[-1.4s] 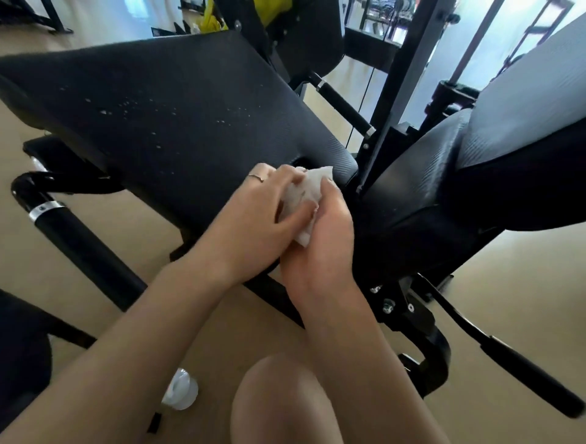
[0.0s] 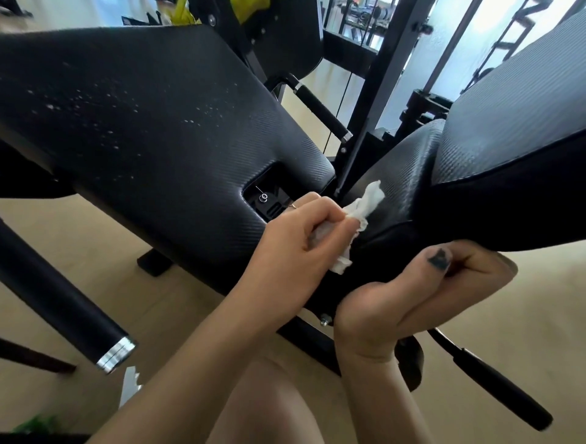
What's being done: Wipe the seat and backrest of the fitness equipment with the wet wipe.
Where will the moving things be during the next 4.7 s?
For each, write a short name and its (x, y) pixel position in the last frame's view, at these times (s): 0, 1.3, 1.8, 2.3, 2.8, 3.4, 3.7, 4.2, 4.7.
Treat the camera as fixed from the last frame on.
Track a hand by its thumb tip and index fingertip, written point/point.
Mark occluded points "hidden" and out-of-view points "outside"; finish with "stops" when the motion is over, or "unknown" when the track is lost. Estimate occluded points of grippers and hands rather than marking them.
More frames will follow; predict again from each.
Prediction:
white wet wipe: (353, 220) (347, 208) (345, 202) (330, 204) (326, 211) (341, 186) (317, 212) (395, 131) (396, 129)
left hand: (353, 221)/(346, 242) (349, 218)/(358, 227) (308, 237)/(316, 223) (324, 257)/(300, 244) (337, 236)/(340, 263) (329, 245)/(303, 257) stops

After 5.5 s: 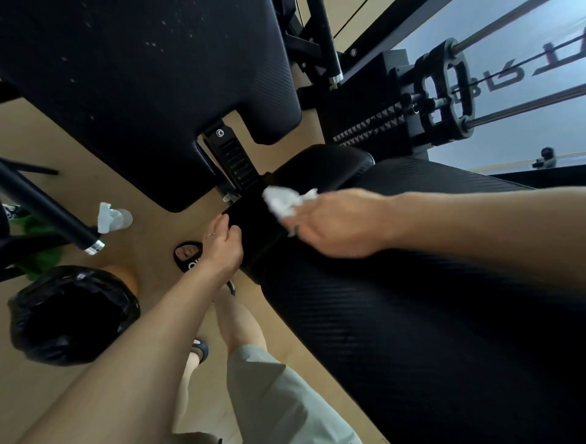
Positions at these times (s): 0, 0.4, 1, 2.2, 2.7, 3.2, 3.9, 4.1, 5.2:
white wet wipe: (288, 203) (256, 198) (111, 113) (7, 37) (36, 40) outside outside outside (28, 49)
left hand: (234, 224)/(226, 217) (229, 227)/(227, 216) (29, 152)/(4, 120) outside outside outside stops
right hand: (301, 219)/(290, 205) (264, 198)/(267, 200) (110, 161)/(101, 124) (36, 102)/(5, 53) (66, 103)/(44, 65) outside outside outside (60, 115)/(19, 66)

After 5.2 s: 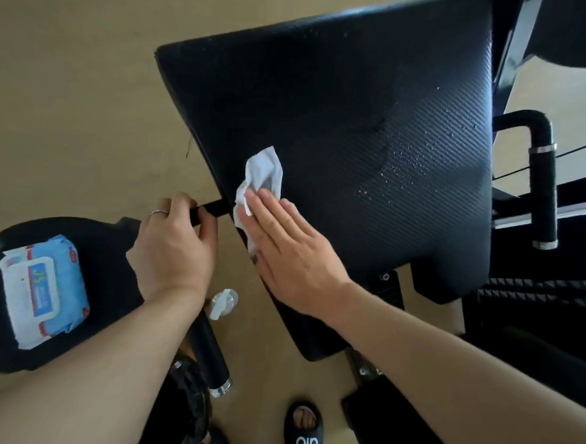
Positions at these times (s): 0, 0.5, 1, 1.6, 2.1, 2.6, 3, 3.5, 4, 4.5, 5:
white wet wipe: (260, 188) (272, 197) (324, 211) (401, 206) (403, 92) (437, 53) (491, 197) (489, 108) (491, 198) (491, 216) outside
left hand: (196, 209)/(189, 214) (197, 209)/(190, 216) (203, 213)/(180, 205) (334, 161)/(322, 157) (337, 163)/(324, 158) (335, 163)/(322, 157) (336, 162)/(322, 158) (335, 164)/(322, 159) (333, 162)/(320, 157) (337, 164)/(320, 159) (402, 162)/(391, 163)
right hand: (256, 247)/(246, 201) (273, 255)/(262, 210) (300, 264)/(308, 218) (371, 229)/(392, 202) (392, 135)/(401, 99) (412, 100)/(426, 63) (463, 189)/(486, 186) (485, 117)/(491, 105) (499, 201)/(477, 204) (499, 221)/(478, 222) outside

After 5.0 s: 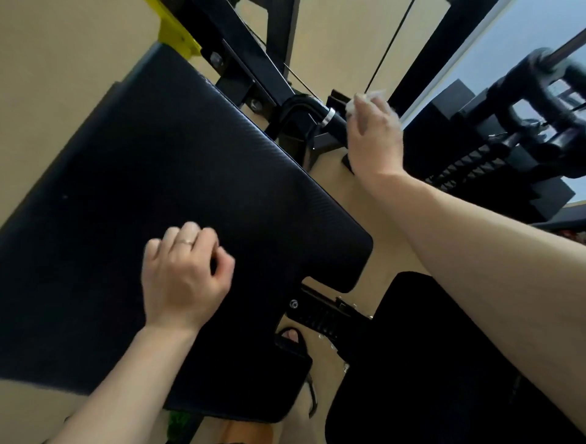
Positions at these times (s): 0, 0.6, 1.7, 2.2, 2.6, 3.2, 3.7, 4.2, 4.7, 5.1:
white wet wipe: (368, 103) (329, 116) (342, 134) (319, 121) (339, 133) (399, 220) (249, 193) (181, 215) (199, 194) (78, 226)
left hand: (210, 244)/(203, 250) (233, 197)/(226, 200) (234, 198)/(226, 200) (233, 198)/(226, 199) (234, 197)/(225, 200) (236, 195)/(228, 198) (157, 283)/(153, 288) (162, 290)/(154, 290) stops
right hand: (355, 110)/(356, 99) (321, 131)/(334, 128) (335, 131)/(342, 114) (318, 118)/(325, 114) (340, 136)/(346, 141) (375, 209)/(388, 213) (210, 231)/(217, 177) (189, 253)/(158, 222) (210, 231)/(174, 200) (68, 270)/(45, 245)

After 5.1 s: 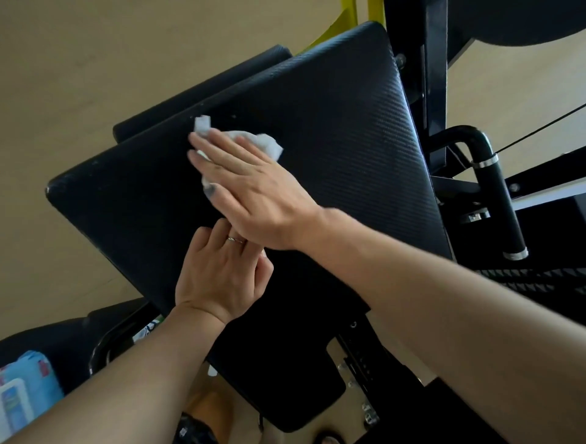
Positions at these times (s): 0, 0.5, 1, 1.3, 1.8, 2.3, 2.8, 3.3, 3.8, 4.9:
white wet wipe: (233, 148) (371, 63) (378, 61) (389, 48) (448, 230) (314, 213) (276, 239) (179, 287) (116, 237) (116, 240)
left hand: (257, 245)/(249, 236) (257, 246)/(251, 244) (255, 245)/(247, 242) (256, 244)/(247, 241) (256, 245)/(246, 239) (259, 244)/(247, 239) (236, 256)/(230, 252) (98, 344)/(115, 357) (105, 344)/(118, 357) (107, 345)/(120, 357)
right hand: (210, 183)/(195, 150) (344, 62)/(353, 35) (353, 69)/(359, 32) (386, 49)/(391, 34) (444, 227)/(432, 231) (284, 249)/(294, 207) (254, 279)/(258, 232) (183, 331)/(159, 288) (121, 281)/(95, 237) (126, 280)/(97, 239)

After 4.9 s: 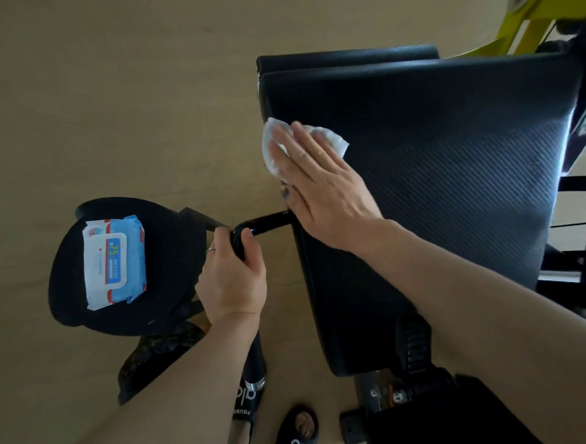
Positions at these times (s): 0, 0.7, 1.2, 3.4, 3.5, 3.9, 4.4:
white wet wipe: (299, 146) (305, 179) (327, 304) hidden (332, 130) (310, 110) (294, 103)
right hand: (290, 182)/(282, 138) (284, 231)/(293, 211) (331, 362)/(321, 333) unknown

